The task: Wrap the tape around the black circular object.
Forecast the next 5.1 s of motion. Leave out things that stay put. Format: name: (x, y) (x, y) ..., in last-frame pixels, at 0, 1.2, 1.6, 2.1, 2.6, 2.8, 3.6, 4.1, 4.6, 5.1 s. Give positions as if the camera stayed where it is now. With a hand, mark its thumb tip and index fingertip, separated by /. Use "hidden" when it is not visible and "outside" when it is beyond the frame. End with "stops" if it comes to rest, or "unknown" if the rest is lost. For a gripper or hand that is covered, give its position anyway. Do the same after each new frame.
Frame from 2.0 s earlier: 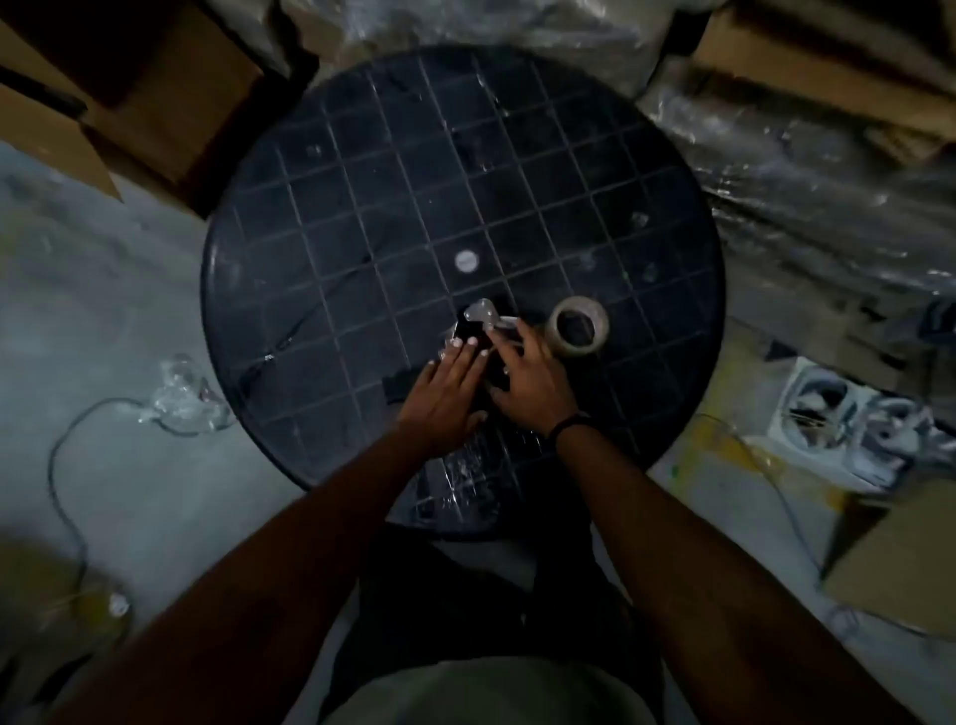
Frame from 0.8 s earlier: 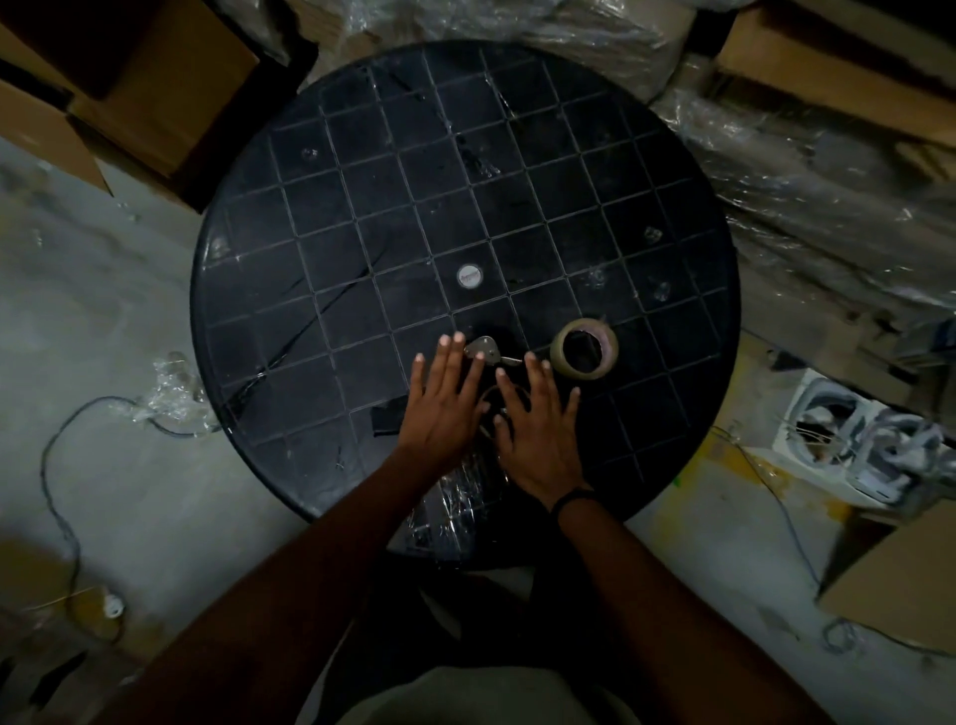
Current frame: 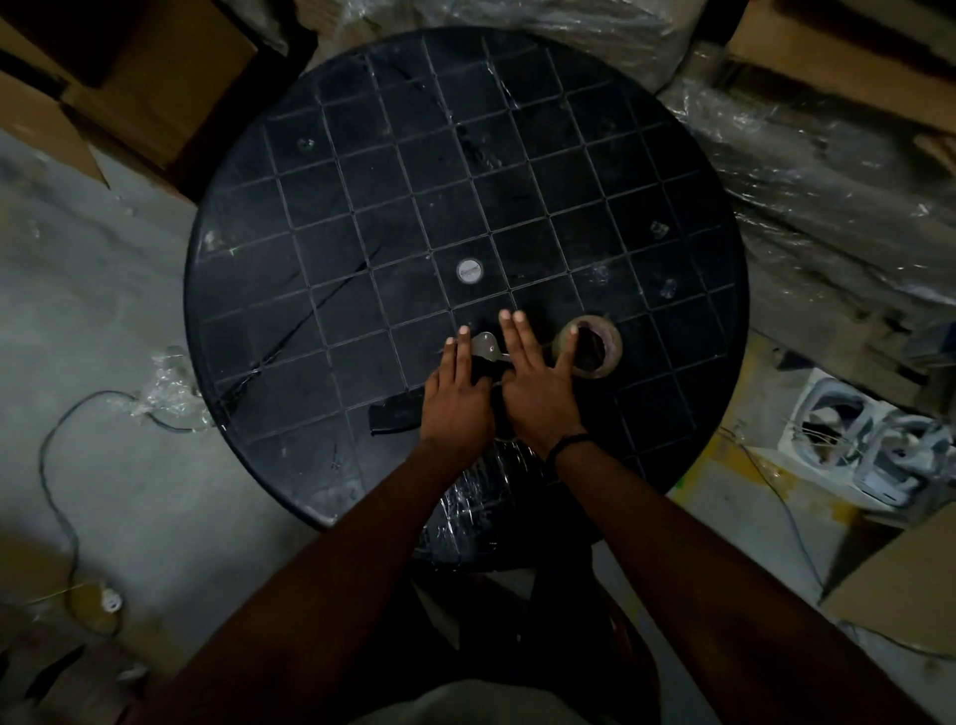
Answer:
black tape dispenser: (469, 389) (463, 382) (465, 382) (465, 387) (467, 404) (470, 411) (452, 434) (453, 432) (452, 439) (454, 430)
nearly empty whitish tape roll: hidden (496, 419) (495, 420) (496, 428) (497, 444) (500, 448) (502, 449) (484, 430) stops
left hand: (495, 404)/(488, 382) (498, 413)/(490, 370) (500, 416)/(492, 379) (498, 421)/(489, 388) (498, 432)/(488, 396) (501, 436)/(491, 406) (486, 435)/(459, 411) (486, 432)/(488, 381) (484, 414)/(485, 384) (496, 403)/(495, 365)
right hand: (498, 393)/(511, 383) (486, 419)/(475, 367) (479, 414)/(467, 358) (486, 420)/(473, 368) (482, 426)/(472, 367) (480, 423)/(476, 376) (478, 424)/(475, 395) (486, 431)/(505, 415) (489, 409)/(498, 397) (479, 411)/(495, 369)

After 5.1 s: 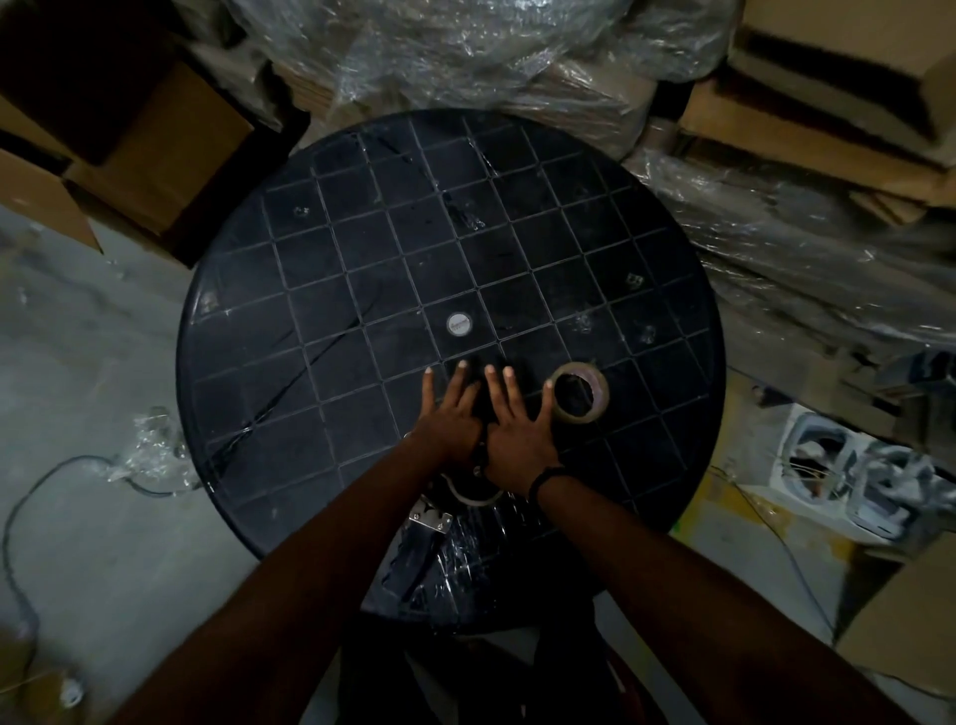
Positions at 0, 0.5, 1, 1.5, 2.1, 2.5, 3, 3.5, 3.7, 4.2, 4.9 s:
black tape dispenser: (448, 481) (446, 482) (440, 485) (436, 494) (432, 493) (426, 498) (426, 504) (430, 511) (436, 506) (430, 503) (435, 516)
nearly empty whitish tape roll: (475, 477) (475, 476) (475, 478) (459, 456) (449, 458) (438, 462) (443, 459) (453, 461) (455, 459) (451, 463) (462, 477)
left hand: (489, 452)/(486, 414) (481, 464)/(475, 413) (476, 459)/(466, 429) (445, 445)/(441, 447) (452, 441)/(455, 401) (446, 425)/(446, 394) (447, 446)/(448, 416) (447, 448)/(441, 416) (453, 444)/(450, 422) (439, 449)/(423, 417) (453, 479)/(422, 453)
right hand: (472, 461)/(486, 418) (472, 462)/(498, 433) (468, 451)/(481, 429) (467, 461)/(489, 449) (453, 428)/(460, 414) (432, 438)/(440, 407) (450, 453)/(466, 438) (458, 449)/(469, 436) (471, 443)/(466, 434) (455, 444)/(474, 438) (465, 474)/(500, 438)

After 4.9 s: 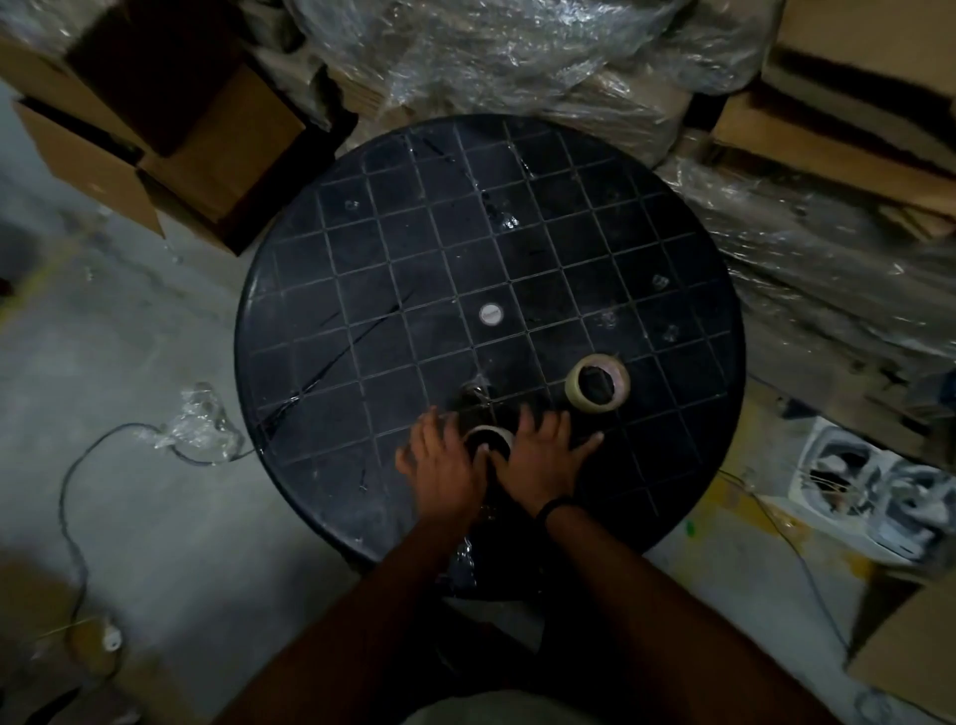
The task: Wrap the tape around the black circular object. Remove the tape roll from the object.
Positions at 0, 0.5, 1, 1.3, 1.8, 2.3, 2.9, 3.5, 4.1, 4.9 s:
black tape dispenser: (466, 478) (461, 466) (467, 462) stops
nearly empty whitish tape roll: (488, 451) (504, 457) (503, 469) (503, 468) (504, 474) (498, 460) (524, 340) (547, 321) (531, 296) (523, 329)
left hand: (480, 453)/(452, 428) (482, 472)/(473, 419) (488, 454)/(463, 413) (485, 445)/(457, 433) (491, 470)/(476, 447) (491, 432)/(481, 424) (528, 343)/(504, 302) (526, 328)/(552, 333) (530, 278)/(553, 277) (526, 379)/(482, 278)
right hand: (492, 448)/(525, 419) (510, 462)/(534, 438) (501, 455)/(524, 407) (493, 444)/(491, 405) (481, 458)/(471, 409) (498, 438)/(496, 406) (548, 322)/(556, 293) (528, 376)/(578, 267) (509, 355)/(541, 228) (519, 355)/(506, 302)

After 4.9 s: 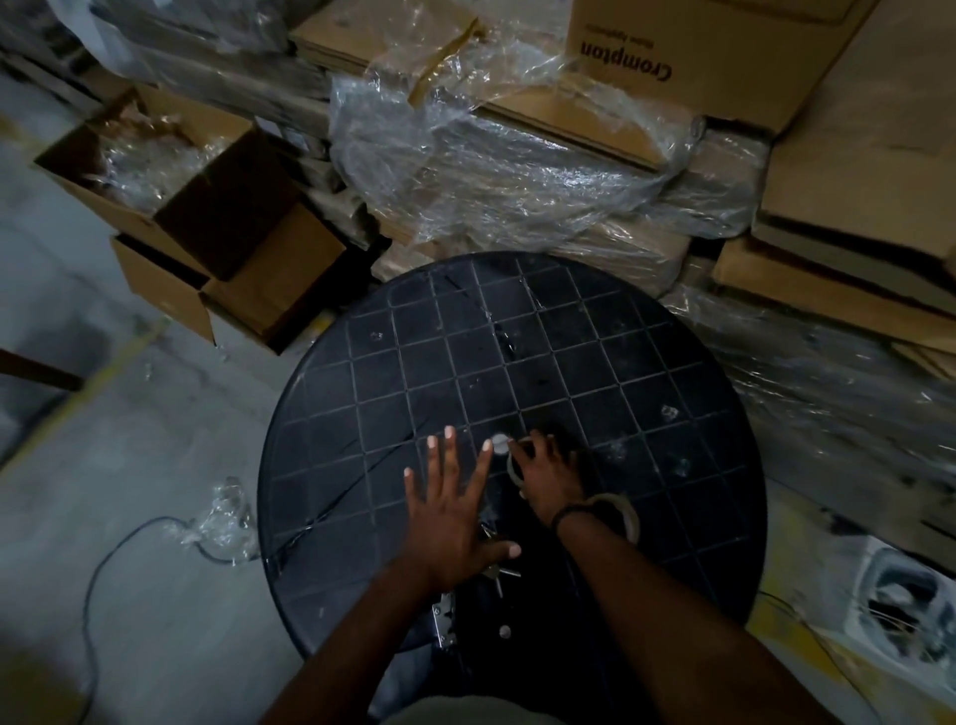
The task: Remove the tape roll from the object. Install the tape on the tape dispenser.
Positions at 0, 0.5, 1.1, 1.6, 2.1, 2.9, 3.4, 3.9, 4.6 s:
black tape dispenser: (469, 601) (469, 601) (469, 601) (469, 601) (469, 601) (467, 615) stops
full yellowish tape roll: (609, 522) (588, 530) (556, 542) (542, 589) (589, 661) (563, 614) (480, 589) (508, 594) (549, 598)
left hand: (524, 547)/(483, 443) (509, 562)/(489, 479) (534, 582)/(509, 540) (520, 644)/(510, 615) outside/(574, 678) (437, 604)/(433, 591) (442, 586)/(435, 587) (435, 601)/(425, 582) (458, 650)/(408, 593)
right hand: (526, 495)/(513, 440) (562, 519)/(587, 457) (528, 580)/(592, 497) (517, 648)/(560, 564) (603, 681)/(611, 628) (581, 628)/(578, 615) (494, 572)/(488, 565) (516, 579)/(511, 583) (566, 591)/(562, 577)

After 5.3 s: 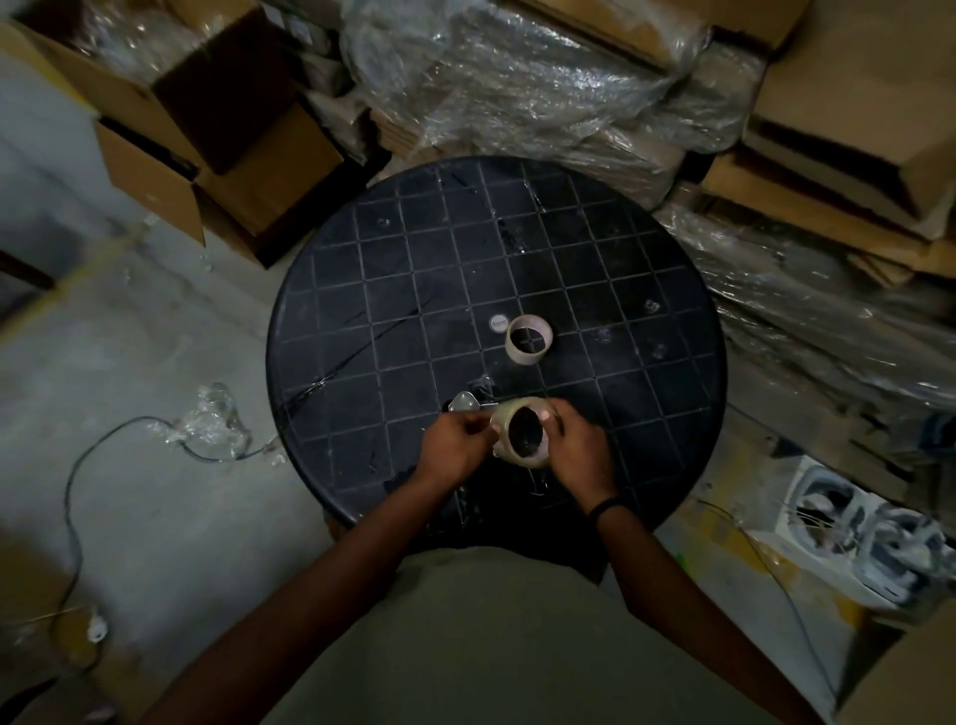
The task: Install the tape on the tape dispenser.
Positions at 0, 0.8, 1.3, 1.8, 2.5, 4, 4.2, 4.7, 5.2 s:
full yellowish tape roll: (523, 432) (532, 419) (530, 405) (519, 444) (524, 470) (513, 442) (521, 459) (496, 446) (493, 446)
left hand: (495, 425)/(499, 415) (495, 418)/(500, 415) (505, 393)/(487, 405) (483, 424)/(458, 436) (481, 460)/(468, 468) (459, 439)/(434, 445) (444, 417)/(403, 412) (423, 413)/(388, 420) (428, 405)/(399, 416)
right hand: (546, 410)/(543, 403) (535, 403)/(531, 378) (523, 447)/(531, 361) (521, 485)/(508, 418) (508, 504)/(525, 444) (497, 466)/(517, 406) (521, 482)/(518, 419) (505, 484)/(492, 410) (476, 468)/(491, 407)

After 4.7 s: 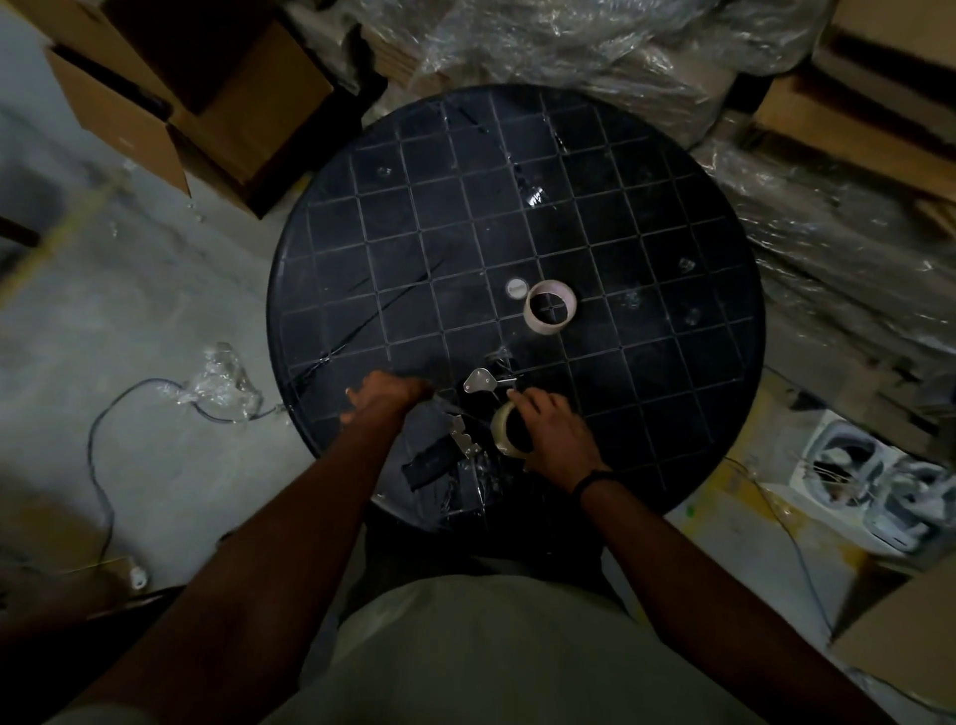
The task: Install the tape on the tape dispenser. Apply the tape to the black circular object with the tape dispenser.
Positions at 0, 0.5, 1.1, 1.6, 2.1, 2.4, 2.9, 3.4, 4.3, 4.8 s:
black tape dispenser: (475, 423) (475, 423) (475, 423) (465, 418) (463, 413) (467, 417) (466, 424) (475, 423) (602, 380) (624, 369)
full yellowish tape roll: (517, 429) (513, 428) (512, 432) (519, 427) (519, 428) (519, 430) (522, 423) (516, 425) (661, 382) (681, 356)
left hand: (439, 396)/(401, 400) (443, 384)/(412, 392) (440, 381)/(404, 382) (450, 372)/(409, 369) (461, 367)/(419, 359) (459, 356)/(427, 357) (462, 352)/(447, 336) (465, 475)/(434, 421) (600, 433)/(567, 417) (564, 456)/(532, 395)
right hand: (528, 470)/(512, 392) (496, 454)/(512, 388) (496, 468)/(511, 396) (439, 418)/(479, 362) (437, 408)/(477, 354) (451, 399)/(475, 361) (436, 394)/(473, 335) (493, 439)/(533, 374) (615, 397)/(553, 403) (587, 399)/(584, 410)

